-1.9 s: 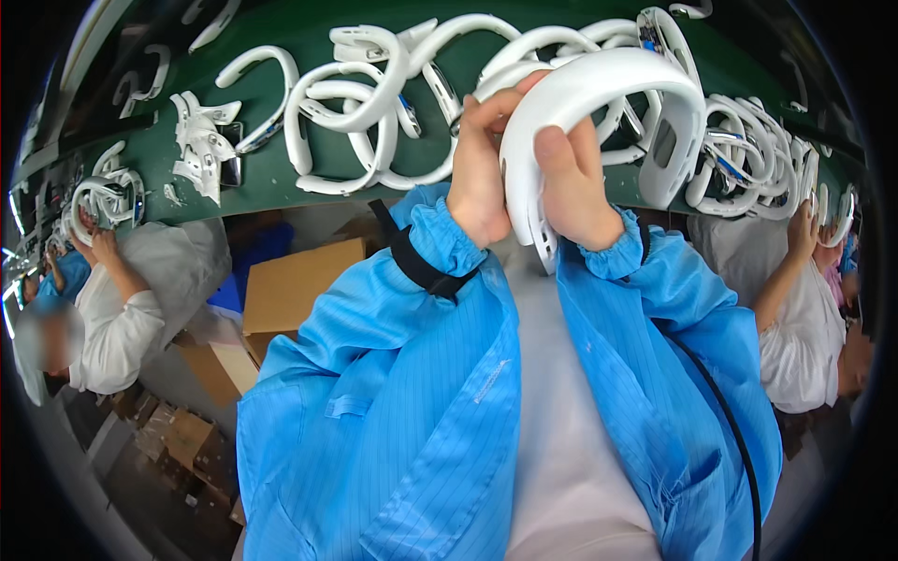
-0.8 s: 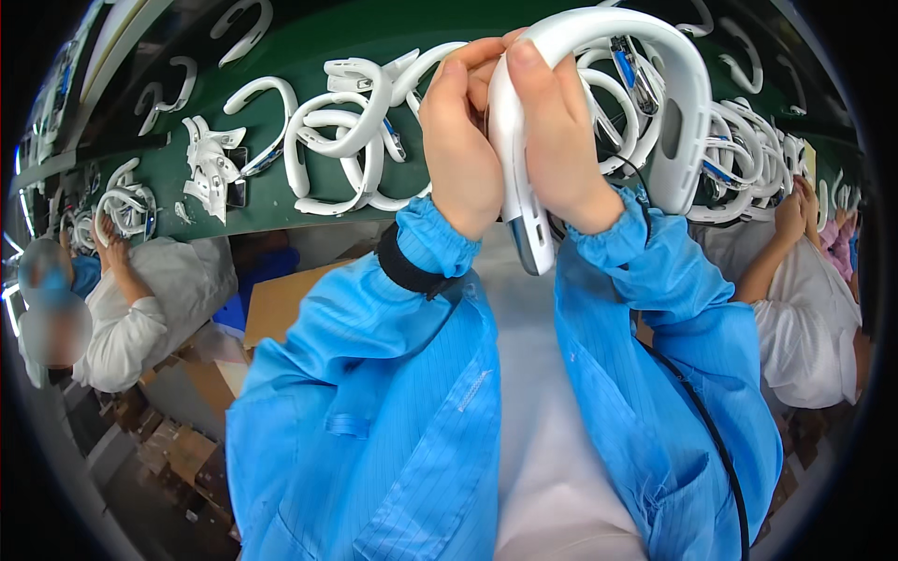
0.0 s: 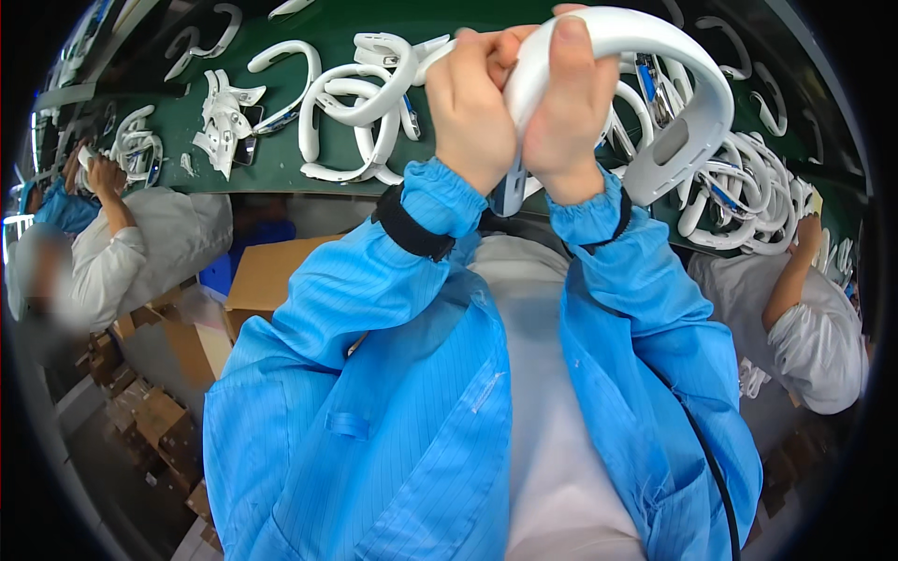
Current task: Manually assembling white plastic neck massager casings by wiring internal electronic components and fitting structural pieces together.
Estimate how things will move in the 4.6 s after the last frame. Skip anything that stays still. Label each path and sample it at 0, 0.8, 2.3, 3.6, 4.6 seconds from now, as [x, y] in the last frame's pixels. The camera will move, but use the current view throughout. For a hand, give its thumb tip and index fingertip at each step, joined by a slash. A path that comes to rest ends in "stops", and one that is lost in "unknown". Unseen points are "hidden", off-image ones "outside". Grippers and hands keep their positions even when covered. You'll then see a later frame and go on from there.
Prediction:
white U-shaped neck massager casing: [610, 31] [654, 24] [511, 60] [550, 65] [543, 67]
left hand: [474, 34]/[522, 46] [570, 159]/[564, 114] [542, 178]/[668, 123] [584, 184]/[560, 169] [528, 175]/[562, 137]
right hand: [576, 41]/[549, 28] [611, 96]/[618, 85] [604, 149]/[560, 175] [570, 91]/[561, 96] [565, 215]/[526, 200]

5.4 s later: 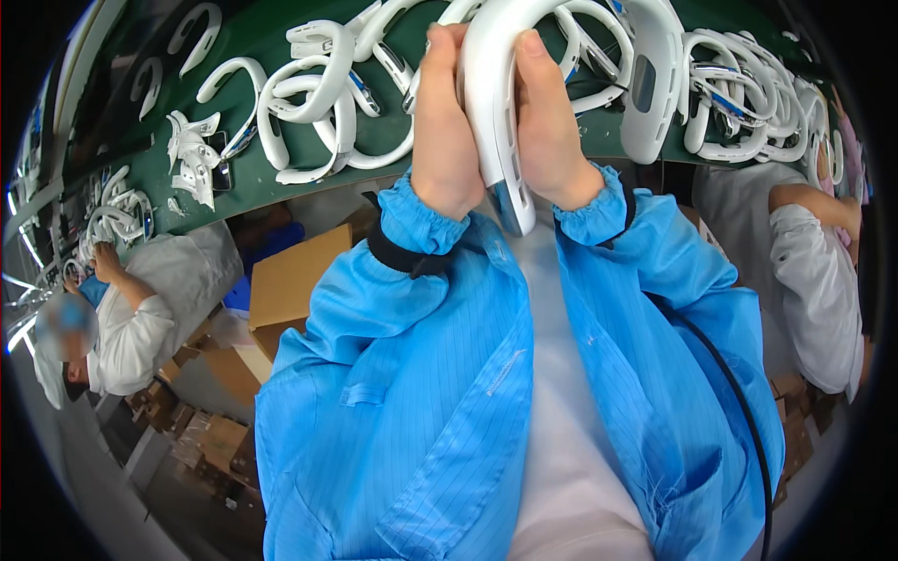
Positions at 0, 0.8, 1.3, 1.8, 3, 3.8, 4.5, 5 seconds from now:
white U-shaped neck massager casing: [505, 17] [571, 36] [500, 2] [489, 29] [590, 10] [632, 40] [588, 46] [577, 66]
left hand: [425, 34]/[493, 31] [391, 73]/[485, 21] [427, 28]/[469, 6] [445, 26]/[507, 31] [453, 62]/[539, 102] [556, 173]/[531, 66] [481, 45]/[538, 39] [497, 92]/[524, 98]
right hand: [518, 45]/[468, 44] [580, 112]/[438, 137] [507, 16]/[432, 47] [498, 18]/[440, 69] [530, 19]/[474, 39] [658, 31]/[592, 18] [533, 55]/[495, 93] [514, 91]/[468, 112]

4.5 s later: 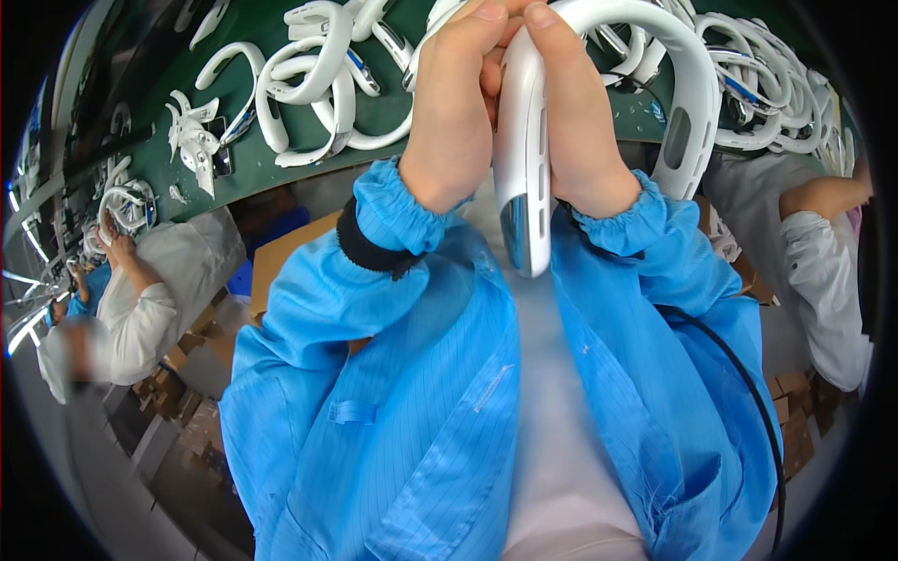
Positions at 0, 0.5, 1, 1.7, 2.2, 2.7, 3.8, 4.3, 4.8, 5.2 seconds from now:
white U-shaped neck massager casing: [589, 13] [578, 34] [591, 6] outside outside [567, 12] outside outside [357, 8] outside
left hand: [470, 12]/[535, 7] [491, 64]/[523, 71] [462, 32]/[515, 9] [495, 75]/[494, 51] [552, 146]/[517, 87] [539, 157]/[516, 102] [349, 42]/[476, 54] [358, 47]/[478, 89] [274, 147]/[433, 73] [341, 185]/[432, 88]
right hand: [530, 24]/[490, 65] [508, 59]/[460, 85] [513, 45]/[461, 41] outside/[461, 19] [596, 19]/[552, 41] [593, 7]/[554, 20] [480, 85]/[446, 28] [470, 108]/[443, 24] [394, 191]/[404, 53] [385, 184]/[383, 72]

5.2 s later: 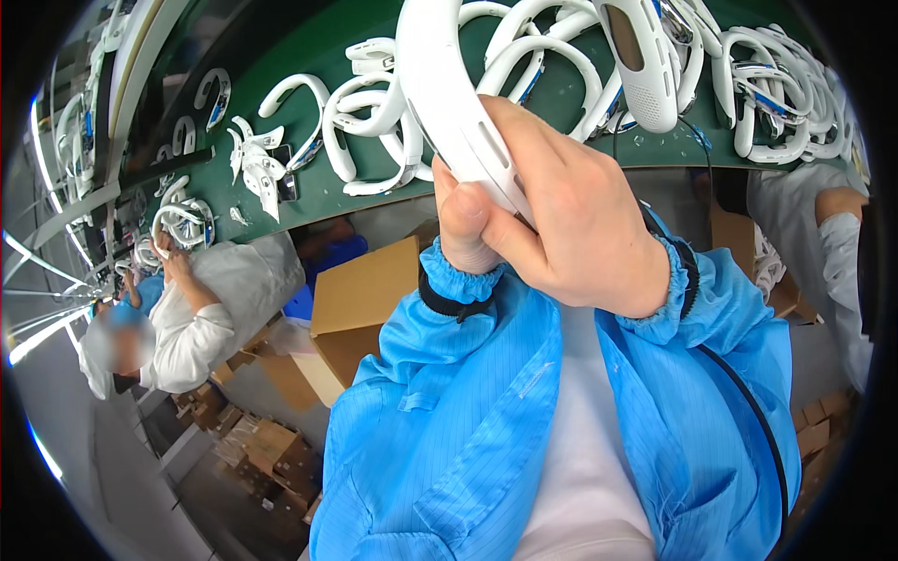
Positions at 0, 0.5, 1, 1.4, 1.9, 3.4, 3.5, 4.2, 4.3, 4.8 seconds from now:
white U-shaped neck massager casing: [429, 35] [422, 29] [428, 46] [429, 52] [434, 24] [652, 113] [650, 127] [654, 146] [649, 100] outside
left hand: [452, 203]/[513, 123] [459, 172]/[509, 124] [405, 155]/[514, 129] [399, 155]/[514, 123] [426, 155]/[516, 144] [466, 154]/[493, 84] [491, 178]/[527, 91] [508, 142]/[532, 132] [522, 146]/[573, 166] [438, 116]/[493, 82]
right hand: [483, 205]/[479, 109] [485, 198]/[471, 106] [489, 216]/[482, 108] [494, 216]/[480, 111] [498, 197]/[462, 107] [540, 131]/[526, 147] [538, 144]/[521, 158] [561, 122]/[549, 147] [543, 123]/[549, 124] [506, 111]/[528, 82]

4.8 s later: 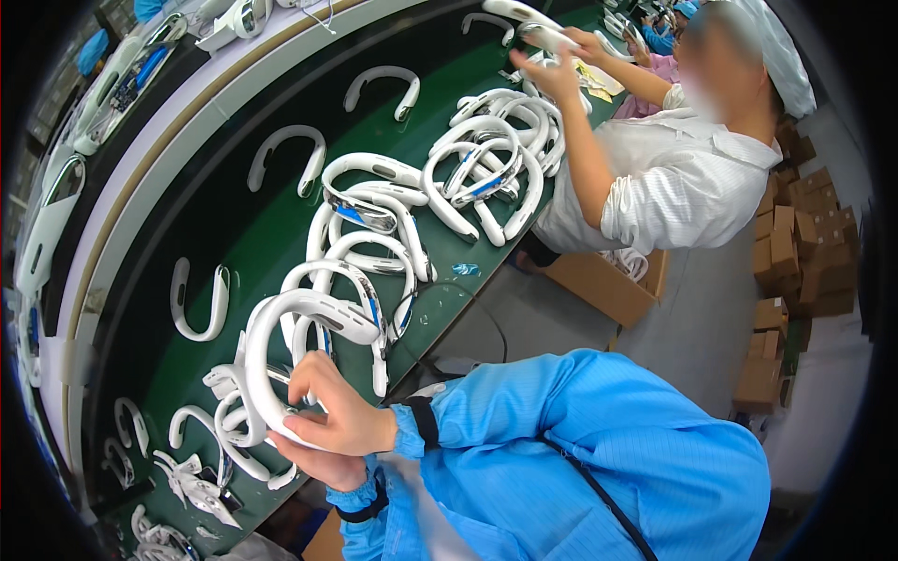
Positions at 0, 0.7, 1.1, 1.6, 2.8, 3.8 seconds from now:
white U-shaped neck massager casing: [264, 323] [262, 342] [253, 323] [281, 374] [287, 346] [302, 341]
left hand: [270, 437]/[285, 394] [270, 455]/[275, 413] [269, 431]/[271, 396] [264, 426]/[291, 392] [301, 398]/[296, 374] [371, 434]/[334, 405]
right hand: [289, 427]/[287, 404] [301, 478]/[276, 453] [283, 455]/[268, 431] [276, 436]/[278, 440] [284, 344]/[282, 379] [324, 444]/[303, 424]

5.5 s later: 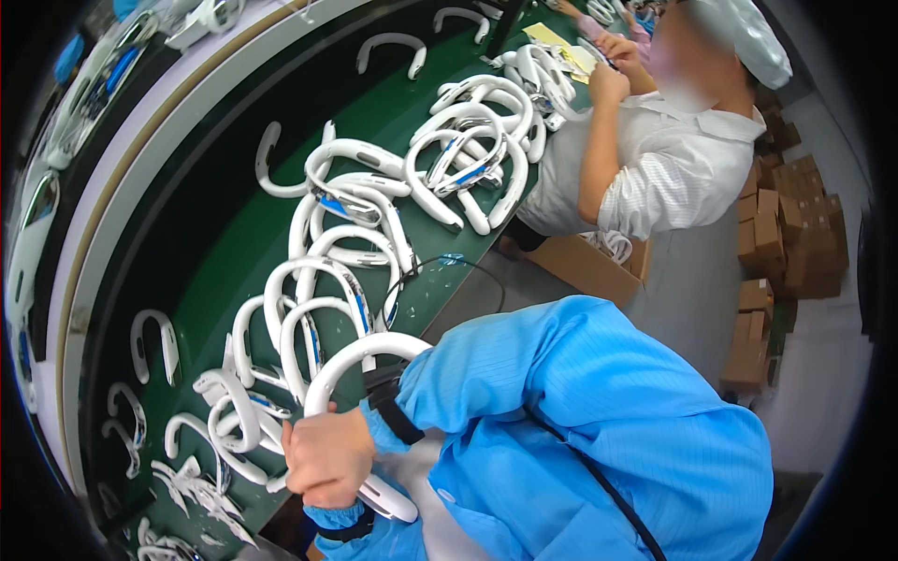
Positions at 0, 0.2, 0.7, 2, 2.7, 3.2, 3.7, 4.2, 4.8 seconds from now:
white U-shaped neck massager casing: [326, 379] [308, 356] [298, 354] [253, 351] [209, 382] [245, 385] [247, 402] [264, 397] [280, 389]
left hand: [293, 447]/[321, 425] [273, 467]/[292, 443] [354, 522]/[357, 496] [300, 462]/[279, 440] [207, 427]/[244, 395] [241, 436]/[275, 414] [243, 444]/[277, 425] [258, 428]/[286, 400] [274, 417]/[311, 391]
right hand: [319, 498]/[322, 481] [327, 493]/[331, 478] [361, 539]/[358, 516] [310, 519]/[310, 510] [303, 466]/[259, 399] [319, 396]/[285, 389] [313, 376]/[304, 403] [330, 444]/[308, 424] [293, 394]/[295, 412]

